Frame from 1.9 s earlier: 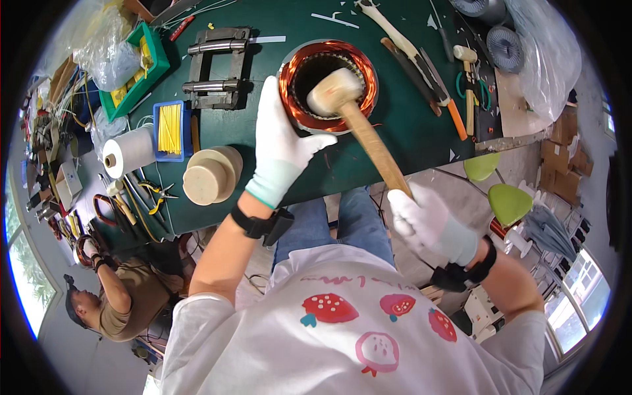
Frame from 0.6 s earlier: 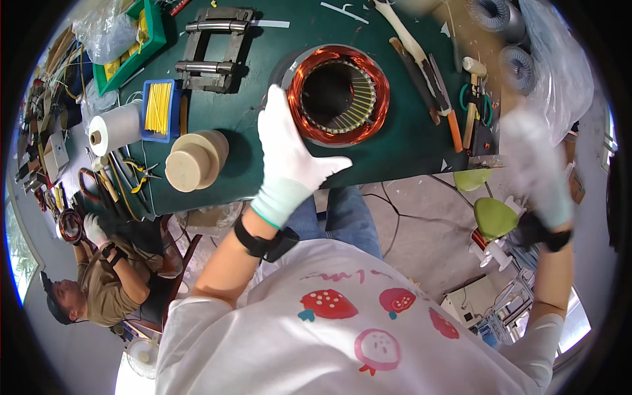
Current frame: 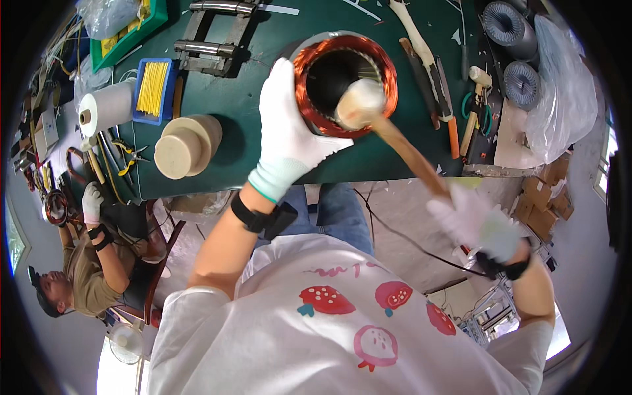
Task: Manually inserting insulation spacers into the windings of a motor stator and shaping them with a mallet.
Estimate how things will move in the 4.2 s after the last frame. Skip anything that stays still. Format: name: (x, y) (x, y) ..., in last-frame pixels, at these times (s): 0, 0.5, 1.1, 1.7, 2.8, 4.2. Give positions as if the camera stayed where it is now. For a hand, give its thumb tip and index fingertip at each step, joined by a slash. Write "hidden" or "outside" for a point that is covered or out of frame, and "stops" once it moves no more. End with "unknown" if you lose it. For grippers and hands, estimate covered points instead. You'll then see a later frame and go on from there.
wooden-handled mallet: (390, 133) (400, 77) (566, 60) (476, 72) (452, 90) (452, 90)
left hand: (347, 138)/(289, 61) (343, 141)/(293, 67) (356, 151)/(287, 93) (325, 138)/(278, 76) (376, 103)/(379, 48) (344, 299)/(329, 295)
right hand: (477, 181)/(478, 168) (499, 153)/(502, 150) (552, 113)/(539, 111) (476, 117)/(475, 120) (380, 154)/(375, 139) (418, 199)/(427, 198)

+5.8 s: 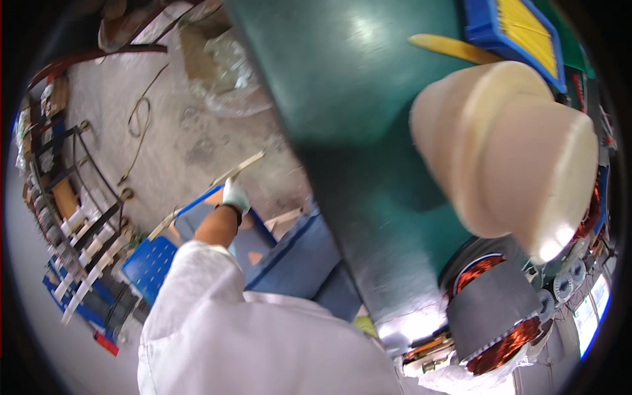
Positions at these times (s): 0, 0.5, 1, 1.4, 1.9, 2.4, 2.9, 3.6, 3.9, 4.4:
motor stator with copper windings: (494, 314) (494, 314) (494, 314) (494, 314) (494, 314) (494, 314) (494, 314) (510, 248) (480, 266) (473, 310)
dark round turntable base: (474, 265) (474, 265) (474, 265) (474, 265) (474, 265) (474, 265) (474, 265) (441, 234) (441, 251) (441, 289)
left hand: (235, 197)/(231, 191) (285, 165)/(281, 160) (323, 202)/(331, 201) (464, 218)/(554, 269) (198, 184)/(225, 166) (224, 80)/(248, 71) (378, 276)/(376, 263) (522, 190)/(522, 192) (496, 208)/(502, 207) (489, 289)/(509, 289)
right hand: (447, 356)/(446, 354) (304, 293)/(303, 289) (319, 261)/(304, 267) (318, 261)/(314, 260) (296, 271)/(295, 266) (286, 275)/(281, 270) (365, 343)/(364, 329) (498, 271)/(500, 253) (470, 279)/(475, 259) (442, 322)/(454, 304)

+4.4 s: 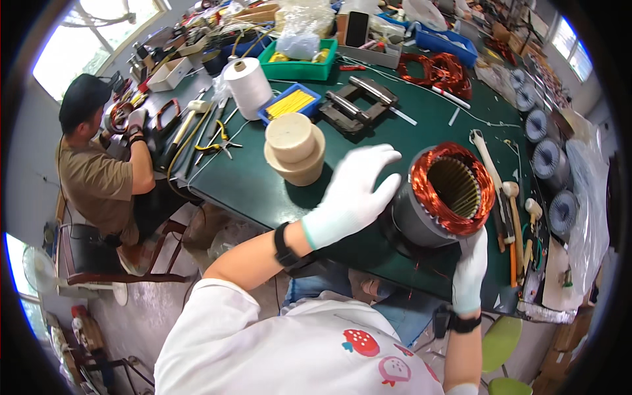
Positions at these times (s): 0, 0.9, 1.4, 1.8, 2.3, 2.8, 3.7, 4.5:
cardboard box with plastic liner: (222, 237) (222, 237) (245, 238) (234, 236) (233, 257) stops
left hand: (387, 178)/(393, 159) (240, 208)/(219, 187) (219, 279)/(206, 280) (256, 237)/(256, 230) (286, 205)/(284, 200) (251, 150)/(250, 147) (143, 120)/(143, 120) (142, 107)/(144, 97)
right hand: (481, 234)/(475, 218) (499, 317)/(512, 289) (287, 225)/(275, 200) (255, 213)/(231, 190) (259, 209)/(236, 188) (255, 219)/(247, 201) (252, 230)/(239, 209) (263, 240)/(253, 228)

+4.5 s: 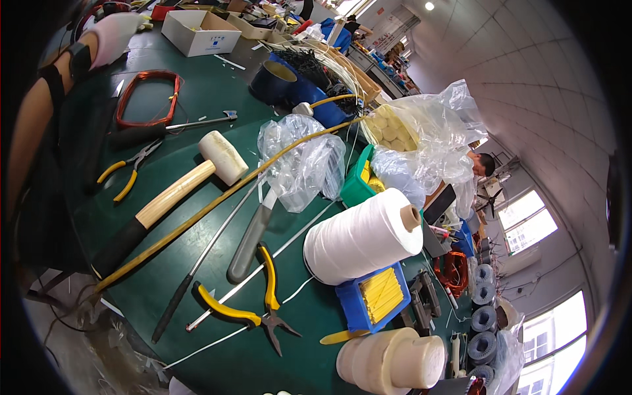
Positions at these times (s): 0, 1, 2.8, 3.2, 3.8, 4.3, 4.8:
beige stepped plastic cylinder: (390, 362) (390, 362) (390, 357) (412, 355) stops
long thin metal rod: (259, 269) (259, 269) (259, 269) (259, 269) (194, 214) (462, 390) outside
left hand: (130, 33)/(148, 20) (229, 368)/(230, 365) (331, 381)/(341, 352) (320, 359)/(319, 331) (113, 242)/(107, 216) unknown

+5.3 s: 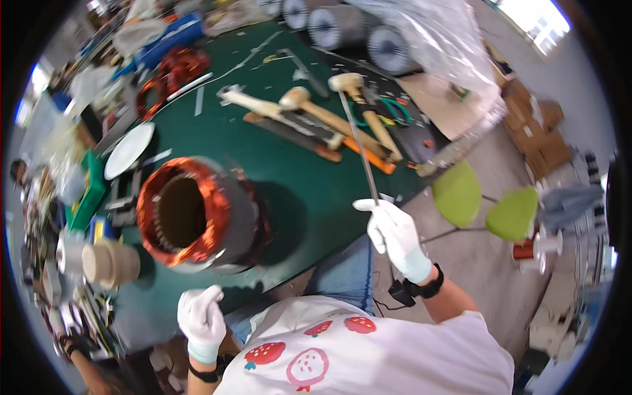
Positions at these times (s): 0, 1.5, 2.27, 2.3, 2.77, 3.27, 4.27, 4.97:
long thin metal rod: (363, 158) hidden hidden hidden hidden (308, 184) (326, 241) (324, 258)
white insulation paper strips: hidden hidden hidden hidden (191, 348) (222, 344) (312, 246) (240, 239)
left hand: (207, 298)/(220, 289) (206, 337)/(209, 341) (209, 343)/(207, 344) (207, 342)/(205, 342) (192, 355)/(191, 351) (196, 366)/(197, 367) (279, 290)/(291, 271) (207, 260)/(208, 255)
right hand: (378, 211)/(360, 207) (344, 194)/(354, 202) (345, 188)/(352, 192) (349, 188)/(356, 191) (341, 198)/(344, 200) (329, 232)/(312, 224) (318, 258)/(302, 255) (378, 270)/(356, 255)

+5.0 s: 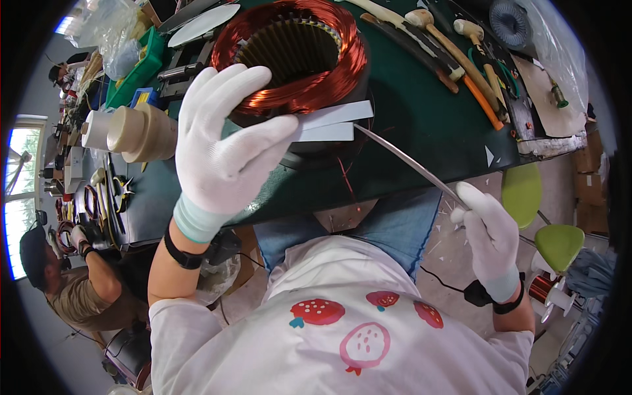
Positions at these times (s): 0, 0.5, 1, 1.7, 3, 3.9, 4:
motor stator with copper windings: (291, 69) (290, 67) (296, 69) (300, 88) (283, 76) (297, 103) (294, 93)
long thin metal rod: (430, 176) (438, 140) (438, 139) (409, 141) (409, 166) (396, 146) (395, 138)
white insulation paper strips: (326, 122) (370, 96) (391, 108) (394, 138) (372, 109) (399, 121) (399, 121)
left hand: (274, 136)/(285, 121) (341, 119)/(341, 107) (348, 123)/(355, 110) (303, 24)/(329, 5) (317, 146)/(334, 135) (283, 24)/(313, 5) (287, 24)/(318, 2)
right hand: (469, 216)/(454, 189) (504, 204)/(480, 158) (497, 183)/(467, 143) (435, 167)/(413, 142) (466, 212)/(445, 178) (400, 152)/(385, 134) (402, 151)/(389, 134)

